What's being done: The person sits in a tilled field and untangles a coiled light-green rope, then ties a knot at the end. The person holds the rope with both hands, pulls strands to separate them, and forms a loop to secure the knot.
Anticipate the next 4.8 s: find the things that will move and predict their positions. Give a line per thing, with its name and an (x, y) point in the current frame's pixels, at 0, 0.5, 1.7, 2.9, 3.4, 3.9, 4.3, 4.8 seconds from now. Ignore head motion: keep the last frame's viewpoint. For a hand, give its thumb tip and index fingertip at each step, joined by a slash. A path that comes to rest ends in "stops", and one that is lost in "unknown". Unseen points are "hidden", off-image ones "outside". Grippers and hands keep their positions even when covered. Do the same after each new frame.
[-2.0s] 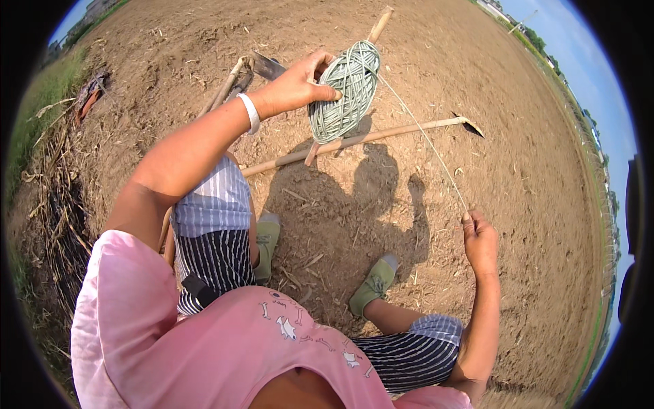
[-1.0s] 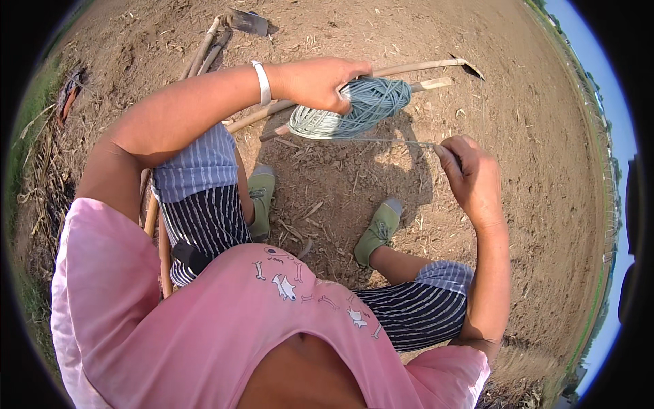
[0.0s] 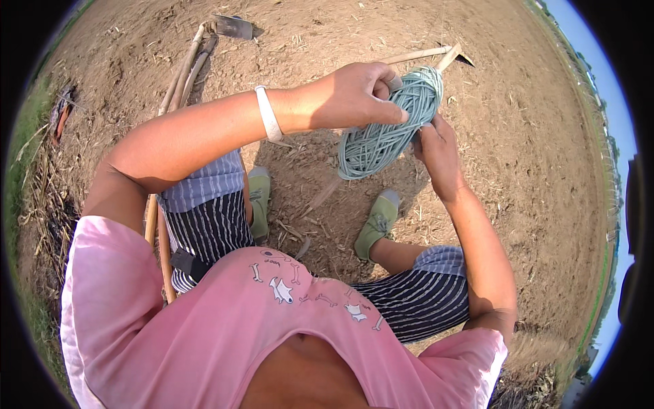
light-green rope wound on a wooden stick: (390, 125) (410, 119) (331, 17) (345, 8) (335, 116) (400, 114) (381, 24) (328, 115)
thin whitish tie strip: hidden (376, 143) (372, 80) (325, 166) (394, 135) (322, 137) (312, 146) (406, 145)
left hand: (403, 122)/(393, 90) (409, 94)/(421, 85) outside outside (340, 117)/(347, 88) (365, 128)/(398, 77) outside (342, 103)/(338, 80)
right hand: (418, 119)/(407, 116) (438, 110)/(424, 102) (399, 130)/(398, 128) (368, 148)/(362, 156) (414, 144)/(425, 144) (448, 126)/(444, 145) (374, 123)/(352, 133) (405, 152)/(418, 151)

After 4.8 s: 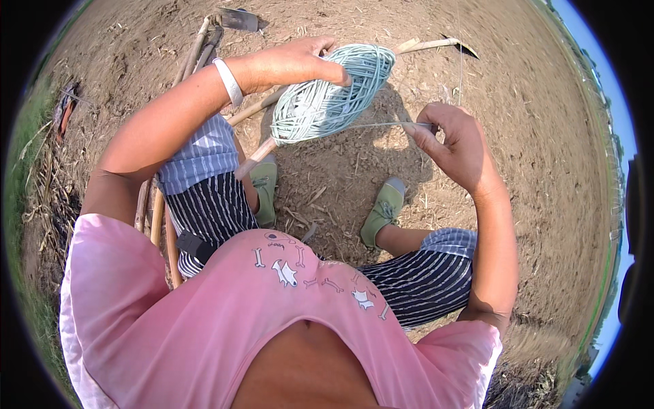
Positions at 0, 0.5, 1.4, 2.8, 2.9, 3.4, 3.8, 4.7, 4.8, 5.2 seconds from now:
light-green rope wound on a wooden stick: (332, 94) (343, 156) (204, 184) hidden hidden (237, 241) (237, 241) (254, 208) (263, 211) (243, 239)
thin whitish tie strip: (411, 125) (391, 160) (337, 247) (370, 256) (369, 255) (357, 224) (315, 216) (303, 165) (313, 167) (375, 192)
left hand: (347, 83)/(342, 64) (327, 152)/(359, 106) (190, 165)/(166, 137) (338, 230)/(370, 224) (341, 232)/(366, 226) (347, 204)/(347, 202) (344, 177)/(345, 173) (316, 129)/(323, 133) (328, 137)/(335, 139) (357, 209)/(364, 207)
right hand: (409, 130)/(422, 130) (474, 110)/(452, 133) (334, 216)/(306, 219) (336, 208)/(315, 211) (335, 196)/(313, 201) (371, 168)/(368, 172) (367, 198)/(374, 191) (295, 215)/(297, 215) (318, 237)/(317, 234) (349, 237)/(351, 222)

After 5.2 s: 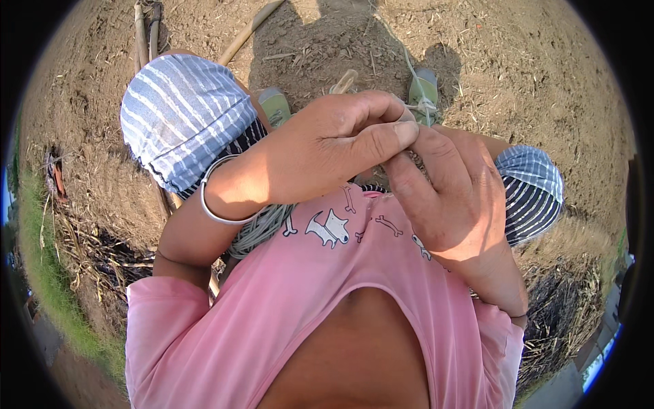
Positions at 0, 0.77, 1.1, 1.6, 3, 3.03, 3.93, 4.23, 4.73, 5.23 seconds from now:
thin whitish tie strip: (424, 106) (401, 99) (413, 90) (420, 98) (394, 97) (392, 98) (419, 97) (405, 107) (411, 104) (407, 98)
left hand: (407, 138)/(411, 127) (400, 131)/(405, 135) (389, 125)/(391, 130) (398, 119)/(396, 112) (383, 121)/(391, 108) (383, 119)/(391, 107) (399, 112)/(398, 116) (391, 115)/(391, 116) (386, 101)/(385, 104) (391, 118)/(390, 116)
right hand: (404, 176)/(403, 157) (422, 107)/(399, 100) (420, 110)/(412, 98) (417, 113)/(415, 95) (395, 117)/(394, 106) (394, 118)/(394, 107) (419, 107)/(416, 99) (416, 107)/(409, 107) (428, 105)/(420, 106) (409, 112)/(409, 106)

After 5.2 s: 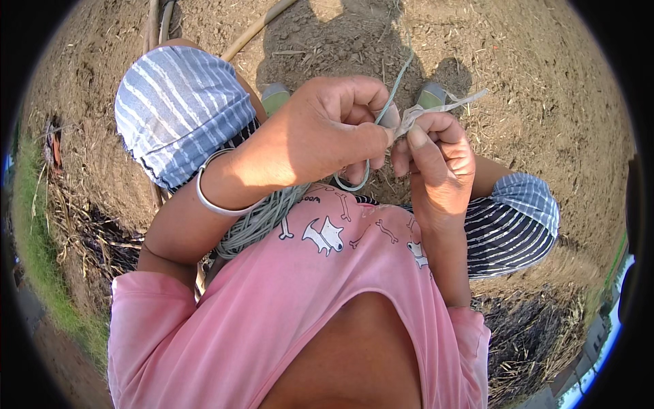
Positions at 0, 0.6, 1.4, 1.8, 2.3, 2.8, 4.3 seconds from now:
left hand: (393, 136)/(392, 132) (389, 139)/(387, 132) (395, 130)/(393, 128) (383, 111)/(386, 109) (394, 113)/(390, 109) (391, 133)/(401, 115) (378, 126)/(379, 113)
right hand: (412, 131)/(413, 124) (402, 137)/(404, 122) (408, 139)/(409, 124) (418, 134)/(418, 116) (409, 133)/(405, 115) (390, 139)/(395, 127) (404, 132)/(398, 128)

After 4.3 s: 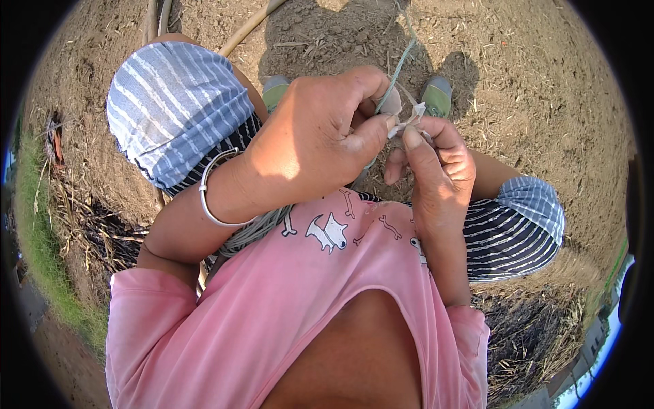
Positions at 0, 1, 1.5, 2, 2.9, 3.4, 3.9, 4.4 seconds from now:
thin whitish tie strip: (412, 117) (411, 130) (407, 137) (408, 130) (402, 132) (412, 133) (410, 140) (406, 145)
left hand: (381, 124)/(383, 111) (387, 125)/(390, 109) (373, 127)/(389, 109) (382, 117)/(390, 102) (372, 105)/(381, 97) (388, 121)/(402, 92) (383, 128)/(398, 113) (383, 118)/(388, 103)
right hand: (409, 132)/(402, 127) (398, 138)/(404, 122) (391, 146)/(397, 128) (400, 139)/(402, 125) (399, 151)/(403, 136) (411, 150)/(416, 138) (399, 151)/(407, 140) (395, 167)/(400, 151)

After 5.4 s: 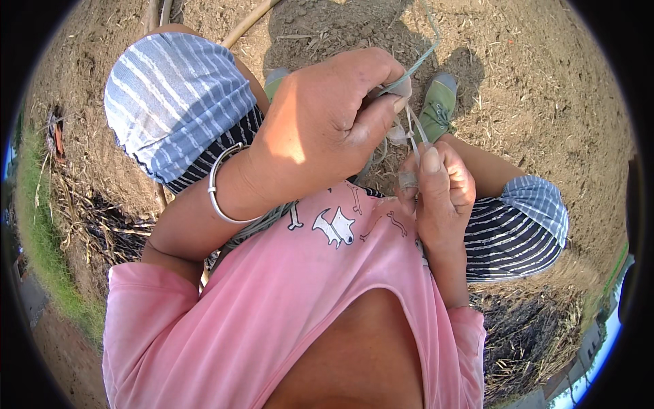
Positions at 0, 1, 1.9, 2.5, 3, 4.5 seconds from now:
thin whitish tie strip: (411, 133) (403, 150) (412, 125) (425, 123) (414, 132) (435, 147)
left hand: (390, 102)/(395, 82) (408, 123)/(412, 100) (401, 123)/(406, 110) (404, 129)/(402, 112) (399, 135)/(407, 113) (422, 149)/(411, 149)
right hand: (423, 152)/(414, 178) (413, 138)/(412, 128) (438, 136)/(428, 124) (448, 147)/(438, 132) (432, 139)/(424, 124) (452, 138)/(450, 153)

